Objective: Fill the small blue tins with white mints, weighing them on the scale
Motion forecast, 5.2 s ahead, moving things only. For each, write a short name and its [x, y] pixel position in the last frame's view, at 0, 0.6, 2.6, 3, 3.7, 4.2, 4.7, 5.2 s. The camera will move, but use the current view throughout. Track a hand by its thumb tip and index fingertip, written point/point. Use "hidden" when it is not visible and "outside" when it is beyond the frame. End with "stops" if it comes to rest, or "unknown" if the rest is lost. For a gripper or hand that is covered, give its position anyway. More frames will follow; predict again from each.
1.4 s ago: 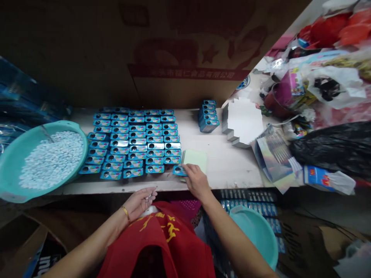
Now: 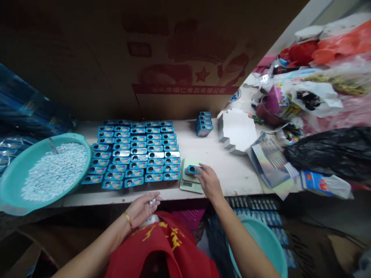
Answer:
handful of white mints: hidden hidden hidden [138, 192] [178, 183] [170, 182] [160, 197] [147, 206]
left hand: [154, 197]/[157, 193] [162, 195]/[168, 198] unknown
right hand: [197, 175]/[194, 168] [167, 211]/[162, 202] [191, 207]/[187, 204] [151, 205]/[148, 197] [186, 182]/[181, 177] [195, 169]/[191, 165] [210, 167]/[207, 164] [207, 154]/[204, 152]

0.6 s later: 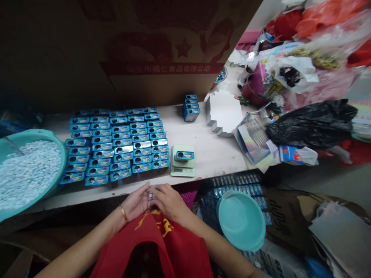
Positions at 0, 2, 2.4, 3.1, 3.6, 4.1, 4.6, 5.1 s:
handful of white mints: hidden hidden [125, 184] [167, 171] [158, 171] [149, 187] [137, 198] [151, 190]
right hand: [156, 200]/[151, 191] [181, 192]/[177, 190] [138, 196]/[134, 189] [175, 169]/[169, 165] [183, 155]/[179, 152] [198, 151]/[195, 149] [196, 139]/[193, 138] [192, 157]/[188, 154]

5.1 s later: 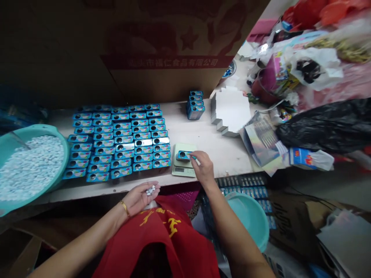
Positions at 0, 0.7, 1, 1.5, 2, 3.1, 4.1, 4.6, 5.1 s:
handful of white mints: [151, 190] [150, 192] [151, 189] [150, 191] [154, 199] hidden [153, 198] [153, 195] [151, 194]
left hand: [152, 187]/[155, 182] [153, 186]/[157, 185] [152, 185]/[158, 184] [152, 187]/[158, 184] [156, 189]/[161, 192] [158, 199]/[163, 192] [155, 195]/[162, 188] [155, 191]/[162, 186] [153, 189]/[159, 184]
right hand: [194, 158]/[190, 155] [156, 198]/[152, 195] [172, 176]/[168, 173] [189, 161]/[184, 157] [160, 201]/[156, 196] [159, 199]/[156, 196] [189, 169]/[186, 163] [205, 165]/[205, 160] [197, 159]/[194, 156]

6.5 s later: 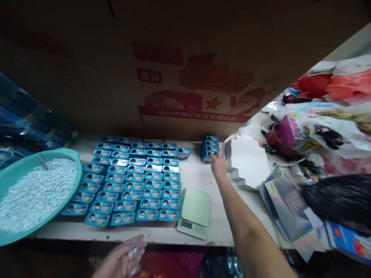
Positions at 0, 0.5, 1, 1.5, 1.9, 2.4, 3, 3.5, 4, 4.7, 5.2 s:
small blue tin: [211, 157] [194, 200] [198, 203] stops
handful of white mints: [132, 253] [154, 246] hidden hidden hidden hidden hidden hidden hidden hidden hidden
handful of white mints: hidden hidden hidden hidden hidden hidden hidden [127, 236] [169, 231] [174, 225] [156, 259]
left hand: [135, 244]/[142, 237] [157, 236]/[164, 234] [165, 264]/[170, 244] [164, 261]/[171, 244] [117, 225]/[122, 212] [42, 206]/[31, 200] [37, 196]/[34, 200] [128, 228]/[132, 222] [173, 219]/[177, 221] [177, 215]/[182, 212] [163, 245]/[169, 249]
right hand: [213, 159]/[210, 155] [203, 207]/[197, 204] [159, 264]/[154, 256] [177, 251]/[172, 246] [201, 211]/[197, 208] [198, 219]/[196, 209] [197, 245]/[195, 236] [132, 260]/[130, 242] [175, 234]/[169, 227] [201, 212]/[195, 207] [160, 266]/[157, 257]

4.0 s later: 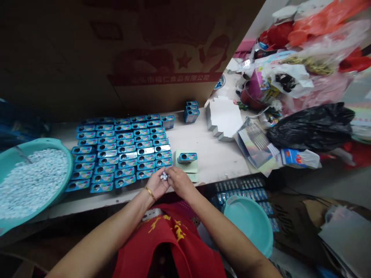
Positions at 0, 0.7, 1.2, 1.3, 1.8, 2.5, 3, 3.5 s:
handful of white mints: [164, 176] [167, 171] [158, 196] [160, 192] [172, 173] [162, 194] [169, 174] hidden
left hand: [166, 168]/[169, 168] [169, 164]/[172, 162] [162, 187]/[167, 188] [162, 187]/[167, 187] [172, 168]/[175, 166] [162, 185]/[168, 186] [172, 168]/[176, 165] [166, 174]/[173, 175]
right hand: [169, 176]/[164, 173] [187, 157]/[182, 155] [162, 199]/[159, 195] [162, 197]/[158, 193] [184, 165]/[180, 161] [165, 199]/[161, 193] [186, 160]/[182, 157] [170, 187]/[164, 182]

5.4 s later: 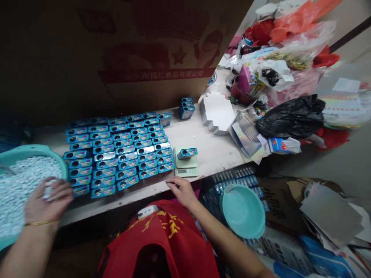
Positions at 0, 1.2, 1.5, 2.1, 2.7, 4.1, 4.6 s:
handful of white mints: [48, 191] [167, 165] [156, 179] [149, 190] [168, 188] [164, 197] [155, 196]
left hand: [73, 179]/[71, 184] [166, 159]/[170, 157] [158, 171]/[160, 167] [152, 183]/[153, 177] [172, 181]/[174, 179] [167, 189]/[171, 187] [158, 188]/[161, 185]
right hand: [170, 183]/[166, 181] [191, 151]/[186, 148] [204, 151]/[200, 149] [200, 154]/[197, 152] [175, 181]/[168, 178] [193, 153]/[190, 149] [197, 159]/[199, 146]

